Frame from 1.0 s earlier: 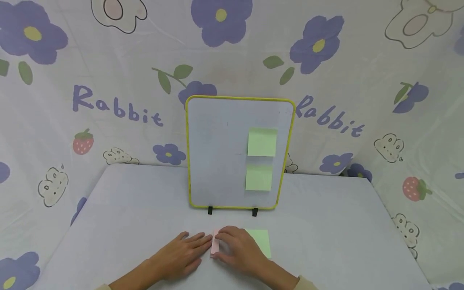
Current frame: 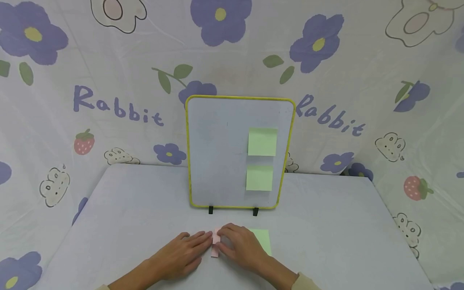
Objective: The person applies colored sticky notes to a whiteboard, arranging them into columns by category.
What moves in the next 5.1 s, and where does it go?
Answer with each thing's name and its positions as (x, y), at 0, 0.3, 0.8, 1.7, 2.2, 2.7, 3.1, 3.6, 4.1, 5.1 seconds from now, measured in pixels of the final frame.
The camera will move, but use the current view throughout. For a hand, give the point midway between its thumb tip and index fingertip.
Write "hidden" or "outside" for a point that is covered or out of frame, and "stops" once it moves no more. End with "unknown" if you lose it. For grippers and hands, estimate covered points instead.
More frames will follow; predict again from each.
narrow pink sticky note: (215, 239) (216, 239) (216, 239) (216, 238) (219, 232) (221, 214) (223, 203) (223, 177) (226, 148) (227, 138)
left hand: (214, 239) (215, 239) (215, 238) (216, 239) (217, 239) (217, 238) (219, 237) (219, 236) (220, 235) (220, 173)
right hand: (222, 231) (222, 230) (223, 227) (221, 225) (224, 219) (228, 207) (229, 198) (229, 175) (232, 149) (232, 140)

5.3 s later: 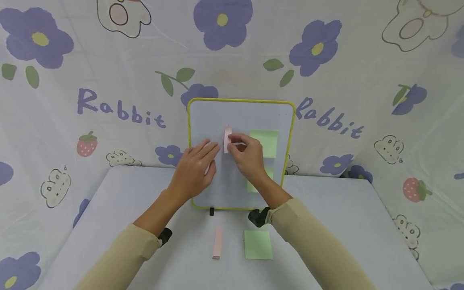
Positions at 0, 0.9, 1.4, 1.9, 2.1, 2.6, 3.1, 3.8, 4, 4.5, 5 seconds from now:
left hand: (223, 154) (229, 142) (228, 143) (228, 143) (228, 143) (228, 144) (228, 145) (227, 144) (224, 152) (213, 199) (213, 224)
right hand: (233, 141) (233, 141) (238, 138) (235, 143) (235, 144) (234, 145) (234, 148) (235, 145) (235, 154) (231, 194) (228, 221)

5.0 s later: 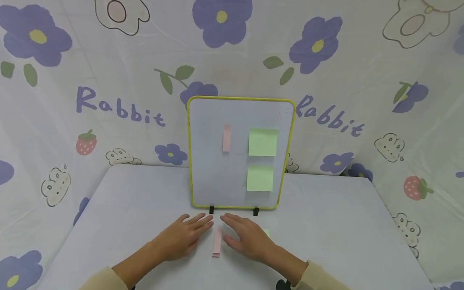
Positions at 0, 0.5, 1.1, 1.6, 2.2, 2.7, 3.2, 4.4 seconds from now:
narrow pink sticky note: (218, 241) (218, 241) (218, 241) (218, 241) (218, 240) (217, 240) (216, 239) (221, 189)
left hand: (213, 222) (215, 231) (214, 237) (213, 240) stops
right hand: (227, 220) (227, 231) (225, 237) (223, 236) (222, 237) (222, 234) (222, 232) (229, 192)

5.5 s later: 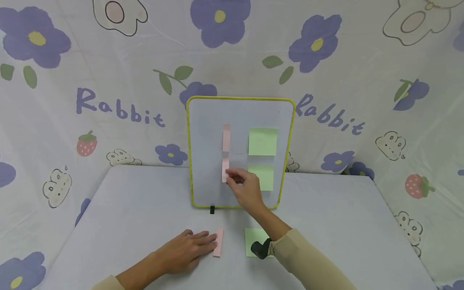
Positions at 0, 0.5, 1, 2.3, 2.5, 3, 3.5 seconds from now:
left hand: (216, 240) (217, 240) (219, 228) (224, 170) stops

